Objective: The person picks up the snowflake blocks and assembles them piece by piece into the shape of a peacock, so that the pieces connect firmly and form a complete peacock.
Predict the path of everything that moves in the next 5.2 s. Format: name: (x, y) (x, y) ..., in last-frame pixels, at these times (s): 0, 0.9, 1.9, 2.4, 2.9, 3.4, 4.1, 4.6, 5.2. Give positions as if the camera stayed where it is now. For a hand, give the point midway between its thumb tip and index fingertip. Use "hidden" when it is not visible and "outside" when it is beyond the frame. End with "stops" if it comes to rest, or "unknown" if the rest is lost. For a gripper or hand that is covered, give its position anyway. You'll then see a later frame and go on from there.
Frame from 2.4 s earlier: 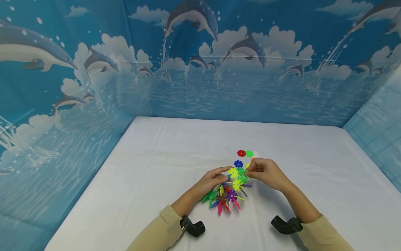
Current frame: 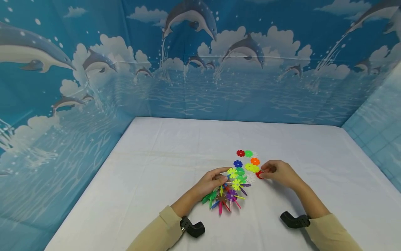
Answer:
multicolored snowflake block peacock assembly: (226, 192) (225, 193) (224, 193) (222, 181) (208, 170) (209, 171) (211, 173) (212, 175) (213, 176)
green snowflake block: (241, 172) (241, 173) (239, 177) (232, 163) (217, 154) (217, 157) (219, 159) stops
red snowflake block: (259, 174) (250, 171) (237, 170) (229, 158) (219, 154) (220, 158) (222, 160) stops
teal snowflake block: (240, 171) (240, 171) (240, 171) (240, 171) (240, 171) (238, 170) (238, 171) (230, 171) (223, 175)
left hand: (235, 173) (235, 173) (235, 174) (228, 165) (221, 164) (222, 165) (222, 169) (221, 165) (221, 164)
right hand: (267, 174) (260, 170) (244, 171) (249, 160) (251, 170) (244, 170) (245, 169) (239, 171) (232, 175)

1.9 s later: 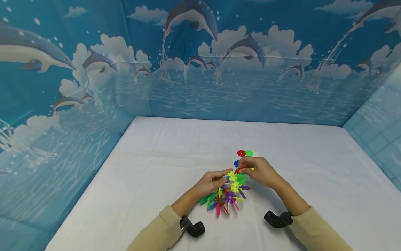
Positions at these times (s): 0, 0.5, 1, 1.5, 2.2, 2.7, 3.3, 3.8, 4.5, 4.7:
multicolored snowflake block peacock assembly: (224, 193) (223, 181) (209, 170) (210, 172) (211, 174) (212, 175) (213, 176) (215, 178) (221, 176) (223, 174)
green snowflake block: (240, 177) (233, 163) (218, 154) (218, 157) (220, 159) (220, 158) (222, 159) (223, 160) hidden hidden
red snowflake block: (237, 170) (230, 159) (220, 154) (221, 158) (223, 160) (223, 158) (225, 159) (226, 160) hidden hidden
teal snowflake block: hidden hidden (240, 171) (239, 170) (238, 171) (231, 171) (224, 175) (223, 176) (229, 172) (231, 172)
left hand: (236, 175) (229, 165) (221, 164) (223, 165) (223, 169) (222, 165) (221, 164) (220, 165) (224, 165) (224, 166)
right hand: (245, 171) (250, 161) (252, 170) (245, 170) (246, 169) (239, 172) (233, 175) (232, 175) (236, 170) (239, 168)

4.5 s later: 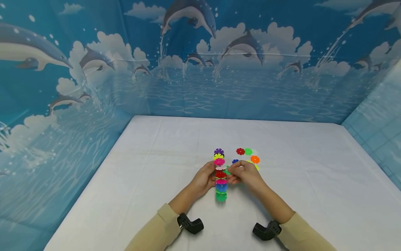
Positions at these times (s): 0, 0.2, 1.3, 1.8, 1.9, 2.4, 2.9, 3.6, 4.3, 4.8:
multicolored snowflake block peacock assembly: (221, 174) (222, 172) (219, 161) (216, 160) (216, 160) (215, 160) (214, 160) (215, 160) (215, 162) (216, 158)
green snowflake block: hidden hidden (200, 154) (196, 156) (196, 156) (195, 156) (193, 156) (196, 161) (198, 165) (200, 159)
red snowflake block: hidden hidden (195, 158) (191, 161) (191, 161) (190, 160) (189, 161) (191, 164) (192, 167) (194, 162)
teal snowflake block: (228, 171) (230, 170) hidden hidden hidden hidden hidden (213, 153) stops
yellow snowflake block: (257, 167) (256, 166) (251, 161) (235, 163) (231, 164) (216, 168) (214, 167) (215, 167) (215, 169) (217, 166)
left hand: (223, 164) (223, 164) (221, 160) (218, 162) (218, 161) (216, 165) (215, 167) (220, 168) (219, 167) (221, 163)
right hand: (235, 168) (239, 166) (258, 163) (242, 166) (238, 168) (219, 172) (218, 170) (220, 169) (220, 172) (222, 168)

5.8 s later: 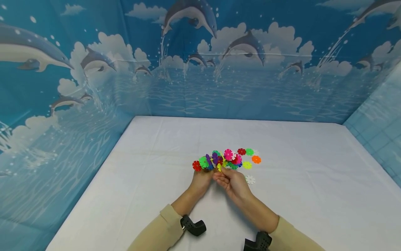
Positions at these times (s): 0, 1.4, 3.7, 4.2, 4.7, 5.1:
multicolored snowflake block peacock assembly: (218, 160) (219, 158) (215, 171) (219, 171) (221, 164) (218, 158)
green snowflake block: (204, 162) (200, 153) (206, 155) (207, 155) (201, 154) (199, 155)
red snowflake block: (197, 166) (197, 157) (204, 157) (204, 157) (197, 158) (195, 160)
teal snowflake block: (216, 153) hidden (224, 169) hidden hidden hidden
yellow snowflake block: (219, 167) (212, 159) (205, 169) (208, 169) (212, 167) (216, 163)
orange snowflake block: (256, 160) (256, 159) (232, 168) (233, 167) (228, 159) (222, 155)
right hand: (225, 169) (264, 160) (235, 171) (238, 170) (253, 158) (254, 174)

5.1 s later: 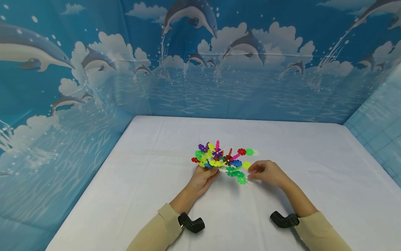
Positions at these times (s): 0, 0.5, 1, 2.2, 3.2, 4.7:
multicolored snowflake block peacock assembly: (218, 158) (211, 154) (209, 153) (212, 155) (212, 155) (213, 158)
red snowflake block: (195, 160) (190, 165) (189, 166) (193, 165) (194, 163) (195, 168)
orange snowflake block: (222, 155) (215, 150) (208, 146) (209, 146) (208, 143) (207, 148)
white snowflake block: (250, 180) (238, 174) (224, 167) (220, 169) stops
left hand: (223, 161) (217, 156) (213, 155) (218, 158) (217, 159) (222, 163)
right hand: (254, 174) (252, 175) (231, 170) (227, 171) (228, 170) (227, 173)

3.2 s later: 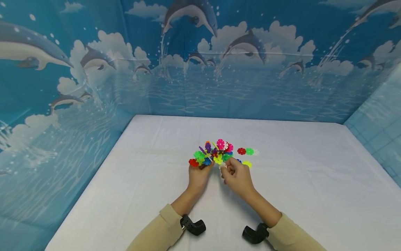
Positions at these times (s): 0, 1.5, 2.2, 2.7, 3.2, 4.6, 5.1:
red snowflake block: (194, 162) (195, 168) (194, 167) (195, 167) (195, 167) (197, 169) (200, 169)
green snowflake block: (242, 179) (242, 179) (242, 179) (241, 179) (241, 180) (226, 169) (227, 169)
right hand: (228, 169) (227, 173) (244, 165) (248, 173) (246, 180) (232, 169) (233, 167)

